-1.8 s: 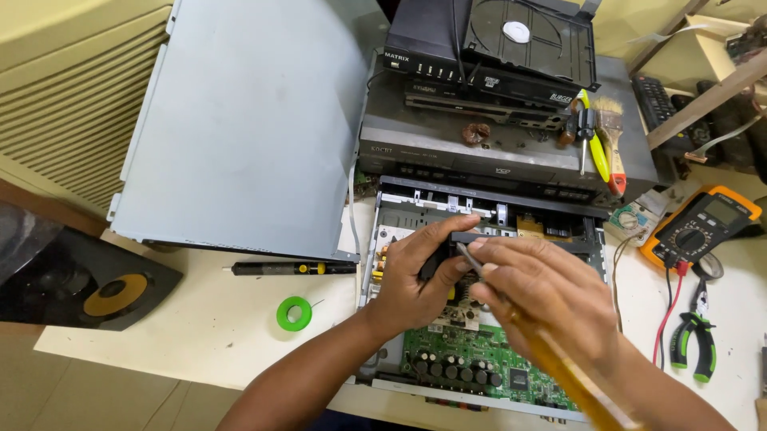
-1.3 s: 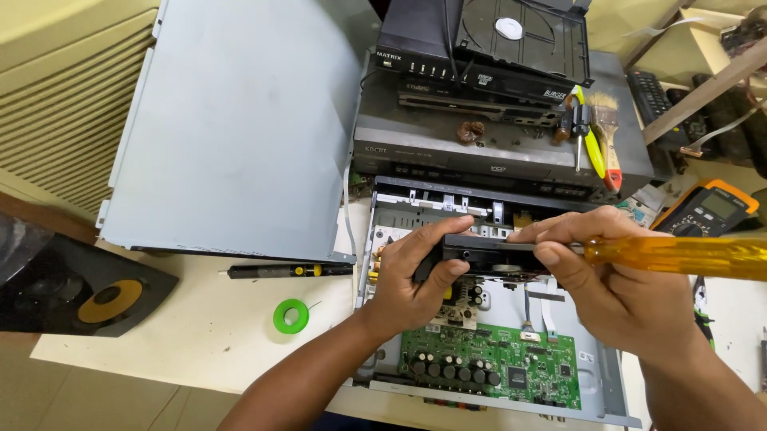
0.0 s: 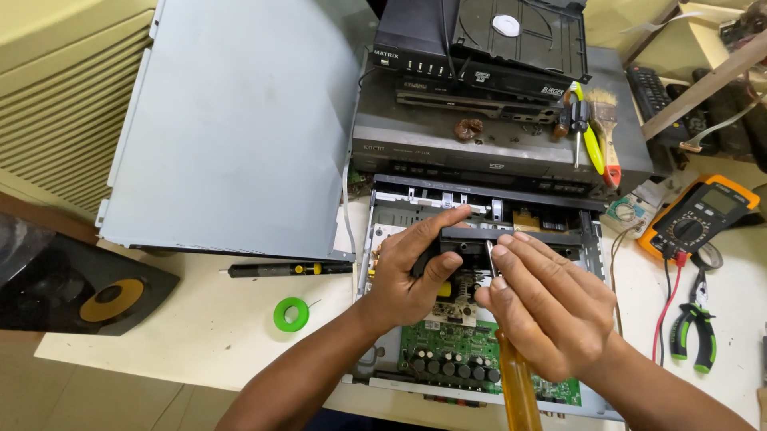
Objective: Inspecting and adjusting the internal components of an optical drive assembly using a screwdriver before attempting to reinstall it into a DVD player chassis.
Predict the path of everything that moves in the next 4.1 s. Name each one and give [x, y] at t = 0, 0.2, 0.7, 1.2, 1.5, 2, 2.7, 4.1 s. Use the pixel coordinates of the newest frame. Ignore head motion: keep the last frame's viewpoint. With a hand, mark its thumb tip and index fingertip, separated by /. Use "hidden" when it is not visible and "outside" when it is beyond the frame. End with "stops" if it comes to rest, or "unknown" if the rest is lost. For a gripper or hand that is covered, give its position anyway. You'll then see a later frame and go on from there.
large screwdriver with amber handle: [512, 359] [499, 356] [555, 350] [625, 262] [626, 258] [575, 331] [482, 347] [667, 328]
left hand: [455, 258]/[465, 210] [454, 260]/[466, 208] [463, 255]/[467, 226] [462, 250]/[470, 226] [462, 250]/[469, 226] [458, 247]/[469, 224] [461, 235]/[470, 216] [470, 239]/[476, 217]
right hand: [475, 296]/[500, 290] [465, 299]/[494, 298] [490, 290]/[503, 279] [524, 256]/[529, 246] [527, 254]/[538, 242] [494, 267]/[507, 269] [457, 282]/[487, 283] [596, 266]/[604, 273]

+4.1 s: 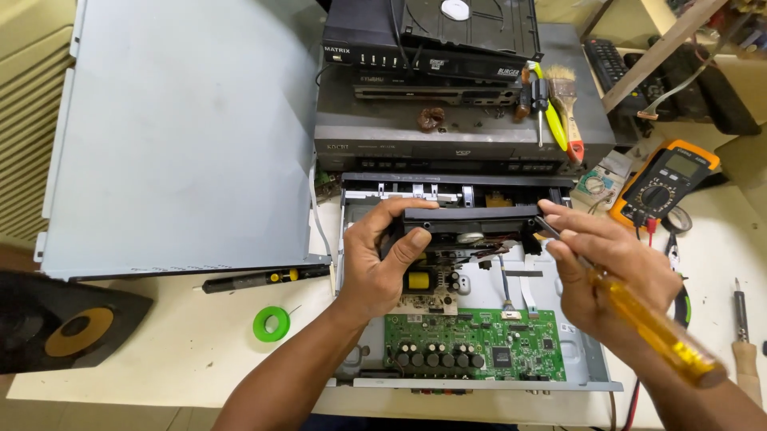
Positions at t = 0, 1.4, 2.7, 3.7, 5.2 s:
large screwdriver with amber handle: [623, 299] [651, 236] [528, 347] [638, 231] [696, 250]
black optical drive assembly: [470, 227] [477, 238] [472, 236] [477, 242] [479, 233]
left hand: [425, 231]/[433, 208] [438, 242]/[444, 219] [437, 237]/[445, 217] [438, 240]/[449, 221] [434, 231]/[444, 209]
right hand: [553, 245]/[562, 251] [545, 239]/[553, 231] [491, 280]/[515, 282] [540, 237]/[549, 238] [599, 231]/[605, 225]

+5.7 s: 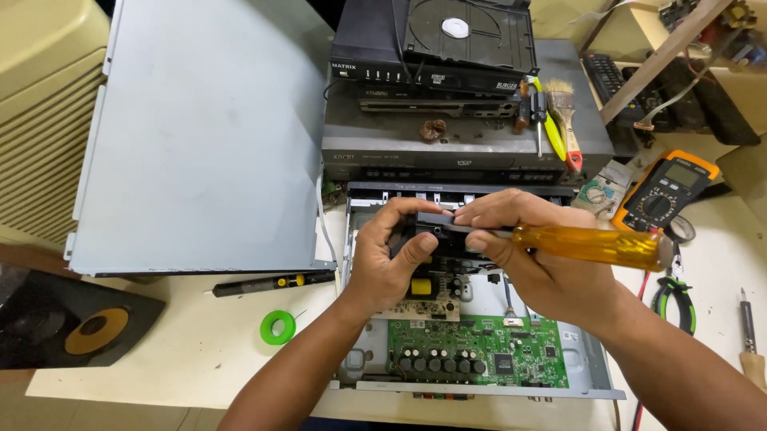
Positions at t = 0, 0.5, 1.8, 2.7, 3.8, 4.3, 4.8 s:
large screwdriver with amber handle: [557, 241] [537, 214] [500, 309] [633, 180] [596, 116] stops
black optical drive assembly: [461, 237] [450, 240] [439, 238] [488, 244] [497, 240] [486, 201] [471, 204]
left hand: [434, 237]/[439, 213] [434, 236]/[439, 215] [430, 234]/[436, 212] [444, 242]/[445, 215] [456, 282]/[458, 280] [461, 253]/[466, 253] [434, 268]/[403, 178]
right hand: [473, 241]/[471, 227] [458, 225]/[463, 220] [441, 256]/[452, 243] [639, 198]/[643, 214] [594, 129]/[597, 124] [540, 260]/[529, 210] [518, 271]/[534, 204]

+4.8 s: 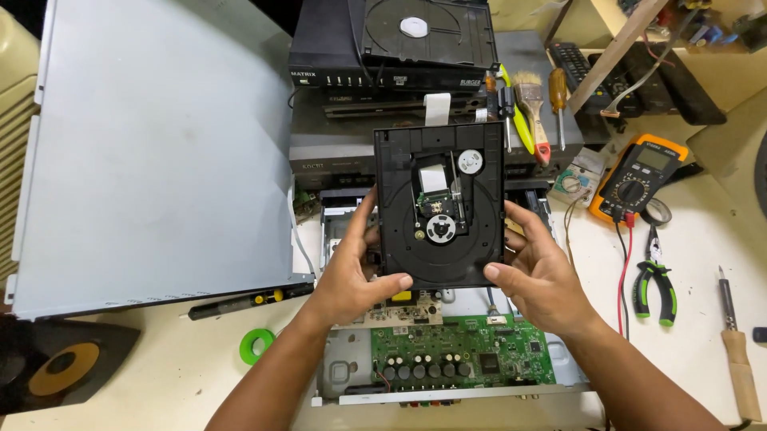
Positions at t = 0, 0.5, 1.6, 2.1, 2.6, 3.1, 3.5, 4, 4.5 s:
black optical drive assembly: [440, 206] [434, 215] [434, 213] [431, 219] [431, 218] [417, 212] [421, 212] [415, 219] [411, 206]
left hand: [405, 275]/[370, 185] [397, 269]/[381, 200] [385, 272]/[377, 208] [373, 254]/[365, 204] [369, 262]/[363, 206] [359, 257]/[352, 207] [365, 250]/[357, 206] [362, 244]/[361, 209] [373, 255]/[356, 208]
right hand: [492, 271]/[504, 201] [479, 303]/[499, 211] [448, 290]/[448, 291] [437, 302]/[435, 304] [437, 306]/[434, 307] [435, 294]/[429, 298] [429, 284]/[427, 288] [433, 282]/[430, 292] [426, 285]/[438, 258]

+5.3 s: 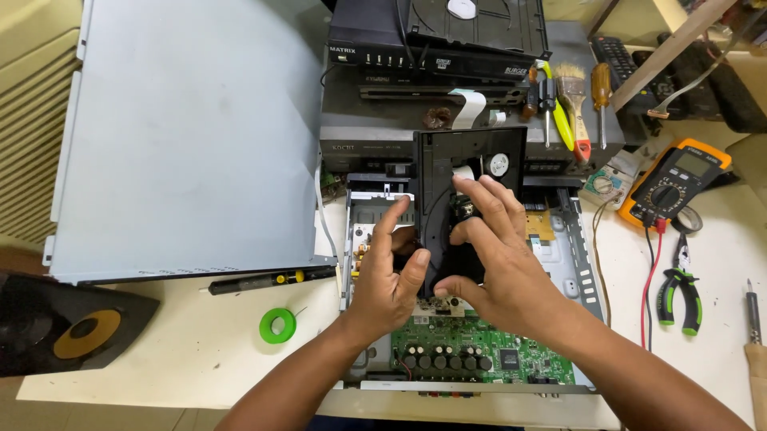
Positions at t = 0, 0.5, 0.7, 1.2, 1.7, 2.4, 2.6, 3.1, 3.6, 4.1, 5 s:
black optical drive assembly: [469, 210] [468, 208] [468, 205] [460, 203] [470, 204] [457, 205] [453, 201] [429, 193] [415, 185] [427, 195] [446, 211]
left hand: [423, 254]/[405, 201] [423, 251]/[411, 202] [423, 250]/[410, 200] [410, 242]/[396, 195] [415, 244]/[401, 195] [415, 227]/[413, 204] [408, 222]/[413, 209] [384, 209]/[399, 216] [362, 216]/[384, 230] [370, 218]/[392, 217] [376, 211]/[396, 215]
right hand: [431, 287]/[455, 250] [428, 286]/[459, 250] [427, 282]/[457, 246] [425, 301]/[443, 237] [434, 289]/[453, 249] [429, 284]/[440, 244] [427, 279]/[435, 242] [417, 263]/[415, 237] [444, 253]/[415, 233] [445, 254]/[413, 234] [432, 262]/[426, 245]

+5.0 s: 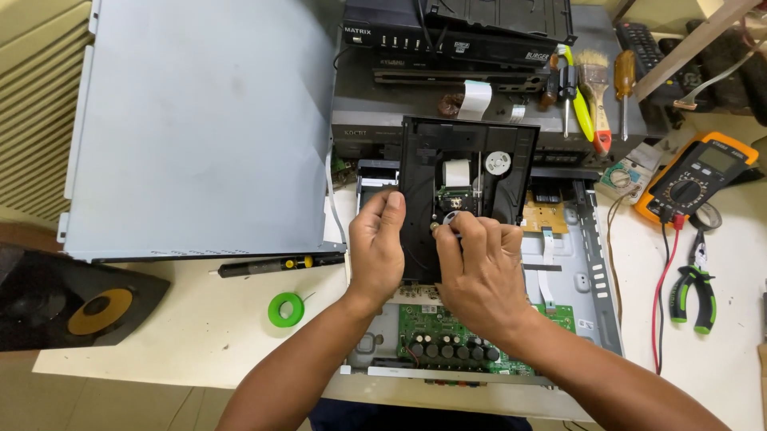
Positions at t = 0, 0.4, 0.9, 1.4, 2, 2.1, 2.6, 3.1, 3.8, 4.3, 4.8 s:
black optical drive assembly: [461, 199] [461, 200] [472, 215] [466, 232] [471, 248] [476, 250] [475, 256] [477, 254] [478, 248] [473, 244] [471, 245]
left hand: [390, 197]/[409, 201] [388, 195]/[408, 201] [453, 299]/[425, 219] [434, 288]/[453, 254] [450, 318]/[462, 262] [456, 331]/[475, 264] [458, 321]/[479, 267] [464, 298]/[477, 277] [465, 293]/[478, 279] [457, 285]/[466, 278] [425, 211]/[403, 183]
right hand: [445, 251]/[440, 233] [453, 247]/[439, 229] [469, 264]/[459, 242] [458, 301]/[455, 254] [462, 318]/[465, 270] [459, 320]/[470, 272] [458, 325]/[481, 272] [474, 328]/[498, 279] [472, 321]/[493, 270] [470, 318]/[485, 270] [493, 334]/[506, 276]

